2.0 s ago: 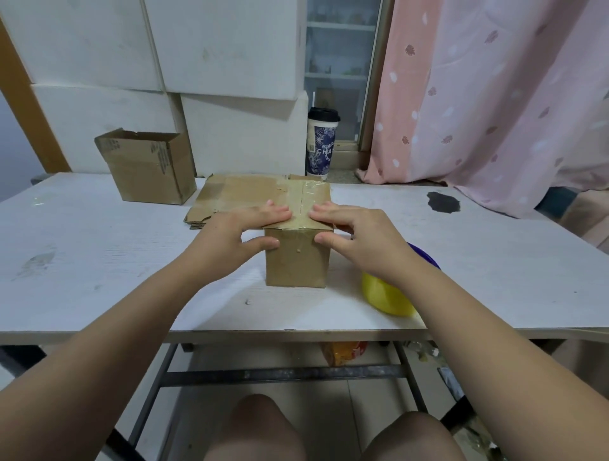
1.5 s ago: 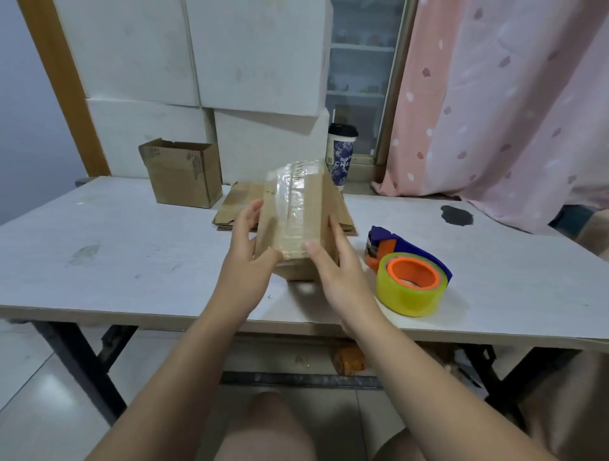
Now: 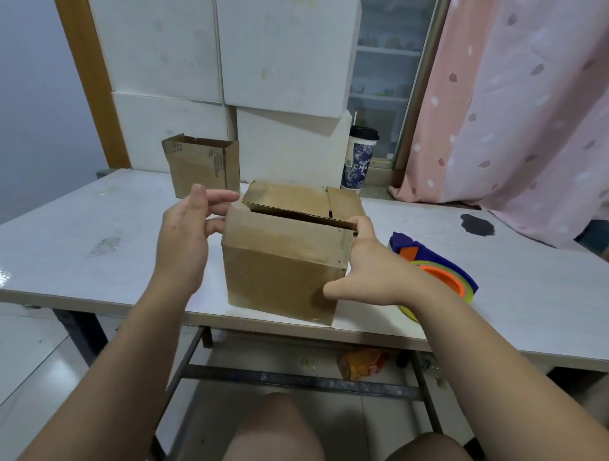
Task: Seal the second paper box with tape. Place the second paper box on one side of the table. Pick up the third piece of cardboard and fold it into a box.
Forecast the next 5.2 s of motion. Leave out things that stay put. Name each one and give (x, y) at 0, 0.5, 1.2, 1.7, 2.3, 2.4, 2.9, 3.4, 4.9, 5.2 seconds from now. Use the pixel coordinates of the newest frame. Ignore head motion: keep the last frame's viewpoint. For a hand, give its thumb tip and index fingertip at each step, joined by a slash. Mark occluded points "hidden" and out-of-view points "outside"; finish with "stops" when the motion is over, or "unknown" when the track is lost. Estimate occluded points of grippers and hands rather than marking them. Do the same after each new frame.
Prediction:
small brown cardboard box: (285, 263) (279, 267) (262, 254) (198, 221) (177, 183) (177, 178) (195, 169) (201, 166) stops
foldable brown cardboard box: (304, 200) (304, 200) (304, 200) (304, 200) (304, 200) (304, 200) (304, 200) (304, 200) (316, 187) (320, 166)
left hand: (195, 182)/(237, 194) (251, 246)/(275, 238) (191, 205)/(202, 186) (108, 183)/(121, 197) (181, 227)/(146, 176) (189, 227)/(164, 177) (197, 217)/(196, 189) (194, 211)/(196, 194) (269, 199)/(268, 183) (261, 195)/(260, 169)
right hand: (321, 285)/(306, 256) (303, 300)/(299, 244) (291, 279)/(308, 209) (217, 263)/(255, 197) (208, 225)/(215, 182) (203, 216)/(199, 194) (201, 225)/(199, 201) (211, 220)/(204, 205) (348, 202)/(354, 195) (374, 153)/(390, 157)

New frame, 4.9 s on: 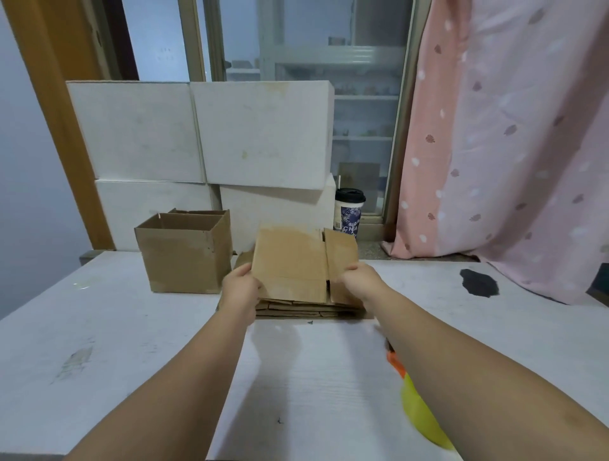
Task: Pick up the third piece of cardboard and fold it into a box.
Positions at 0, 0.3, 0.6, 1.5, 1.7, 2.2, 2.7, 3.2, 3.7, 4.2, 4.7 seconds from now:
foldable brown cardboard box: (304, 265) (306, 250) (280, 281) (305, 366) (305, 368) (301, 365) (302, 363) (273, 335) (260, 322) (284, 356) (291, 368)
left hand: (256, 285)/(254, 265) (245, 288)/(243, 258) (228, 301)/(226, 297) (241, 335)/(270, 316) (246, 333)/(264, 319) (250, 331)/(222, 271) (248, 334)/(274, 310) (202, 303)/(215, 286) (206, 347)/(231, 322) (224, 356)/(245, 344) (238, 340)/(241, 317)
right hand: (340, 279)/(345, 267) (361, 232)/(378, 230) (339, 249)/(359, 238) (330, 361)/(345, 298) (339, 344)/(340, 302) (345, 310)/(356, 264) (350, 316)/(338, 318) (308, 332)/(305, 331) (261, 388)/(299, 297) (300, 390)/(357, 295) (312, 390)/(347, 297)

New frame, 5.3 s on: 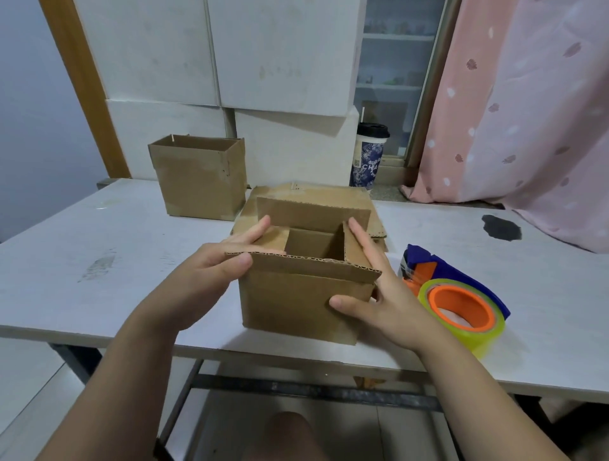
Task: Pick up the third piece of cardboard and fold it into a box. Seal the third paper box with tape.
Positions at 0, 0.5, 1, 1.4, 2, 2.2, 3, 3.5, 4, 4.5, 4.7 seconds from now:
foldable brown cardboard box: (304, 278) (305, 278) (309, 280) (313, 283) (323, 281) (330, 274) (336, 271) (335, 282) stops
blue and orange tape dispenser with yellow roll: (455, 302) (455, 302) (455, 302) (455, 302) (455, 302) (456, 308) (461, 242) (392, 192) (366, 202) (367, 200) (377, 196)
left hand: (262, 257)/(287, 243) (267, 232)/(271, 210) (269, 235)/(274, 185) (313, 243)/(320, 211) (354, 254)/(344, 229) (363, 248)/(351, 225) (368, 245)/(357, 226) (330, 170)/(347, 200) (320, 165)/(312, 166) (289, 165)/(301, 164) (285, 193)/(286, 181)
right hand: (326, 299)/(350, 217) (334, 277)/(336, 247) (340, 268)/(372, 209) (342, 264)/(344, 248) (430, 259)/(425, 238) (446, 295)/(444, 257) (450, 237)/(426, 251) (390, 178)/(392, 160) (357, 200)/(376, 150) (356, 201)/(371, 154) (368, 195)/(378, 157)

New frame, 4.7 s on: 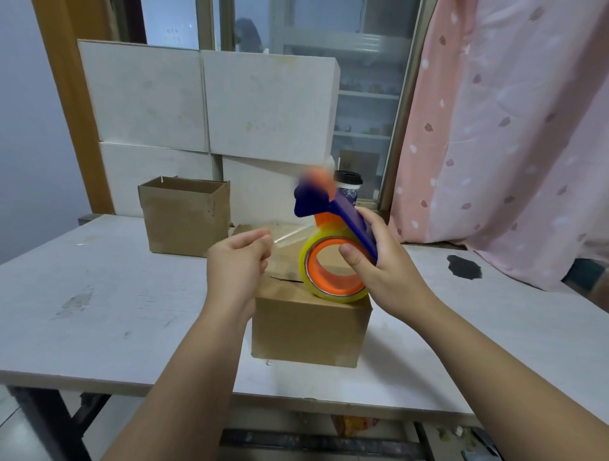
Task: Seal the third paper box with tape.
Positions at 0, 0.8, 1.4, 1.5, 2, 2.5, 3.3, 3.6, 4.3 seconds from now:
blue and orange tape dispenser with yellow roll: (335, 245) (301, 237) (299, 242) (298, 243) (291, 244) (309, 247) (310, 248) (314, 250) (343, 254)
left hand: (265, 235)/(267, 225) (254, 281)/(259, 276) (247, 266)/(252, 270) (246, 265)/(251, 268) (248, 272)/(253, 278) (254, 273)/(260, 278) (277, 289)/(262, 260) (303, 287)/(267, 245) (278, 278)/(285, 255)
right hand: (337, 240)/(345, 207) (319, 235)/(333, 196) (325, 237)/(338, 201) (322, 238)/(338, 200) (317, 242)/(331, 199) (331, 239)/(342, 206) (329, 238)/(341, 204) (329, 240)/(344, 204) (339, 239)/(331, 198)

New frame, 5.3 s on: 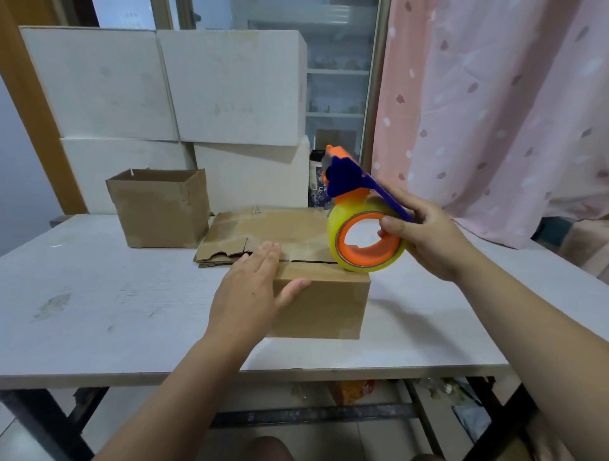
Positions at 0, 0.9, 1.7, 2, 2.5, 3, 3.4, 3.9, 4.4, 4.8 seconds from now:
foldable brown cardboard box: (309, 293) (316, 294) (316, 294) (316, 294) (311, 292) (310, 293) (310, 293) (301, 291) (261, 292) (245, 290)
blue and orange tape dispenser with yellow roll: (364, 217) (399, 231) (410, 251) (407, 261) (399, 263) (397, 265) (400, 265) (404, 267) (386, 277) (377, 276)
left hand: (306, 279)/(278, 239) (313, 279)/(286, 239) (313, 280)/(287, 241) (316, 281)/(289, 244) (361, 287)/(333, 240) (359, 291)/(343, 242) (358, 291)/(345, 246) (343, 290)/(339, 242) (290, 285)/(294, 244) (273, 285)/(277, 245)
right hand: (377, 222)/(371, 179) (415, 232)/(404, 194) (427, 260)/(426, 223) (421, 274)/(421, 240) (409, 270)/(407, 234) (394, 245)/(392, 214) (415, 239)/(399, 209) (418, 243)/(401, 214) (383, 268)/(376, 225) (374, 258)/(368, 225)

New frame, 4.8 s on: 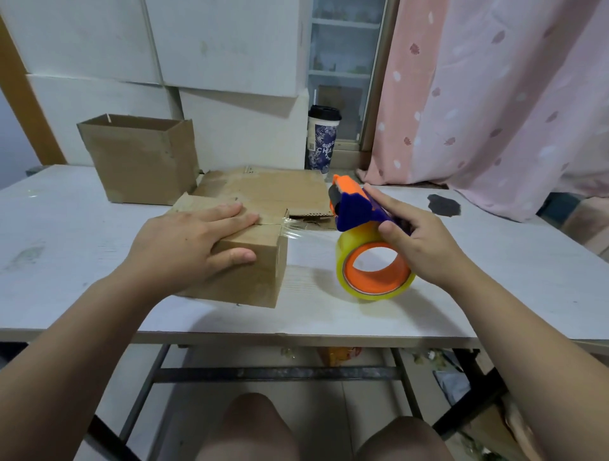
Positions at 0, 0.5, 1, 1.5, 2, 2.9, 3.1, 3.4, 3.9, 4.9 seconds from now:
foldable brown cardboard box: (228, 252) (220, 252) (214, 248) (217, 242) (226, 232) (222, 231) (226, 233) (254, 244) (281, 253) (288, 259)
blue and orange tape dispenser with yellow roll: (371, 242) (358, 257) (356, 235) (353, 233) (366, 292) (384, 263) (383, 265) (387, 266) (392, 262) (412, 267)
left hand: (256, 246)/(263, 204) (262, 249)/(256, 210) (286, 247)/(279, 213) (294, 243)/(283, 221) (306, 306)/(281, 271) (283, 220)/(287, 196) (278, 214)/(285, 200) (286, 228)/(299, 213) (314, 245)/(326, 241) (301, 225)/(291, 226)
right hand: (370, 222)/(366, 185) (325, 246)/(309, 207) (290, 231)/(289, 213) (288, 226)/(293, 219) (324, 262)/(353, 288) (366, 224)/(369, 254) (365, 225)/(369, 253) (375, 222)/(373, 252) (393, 214)/(382, 244) (310, 212)/(311, 197)

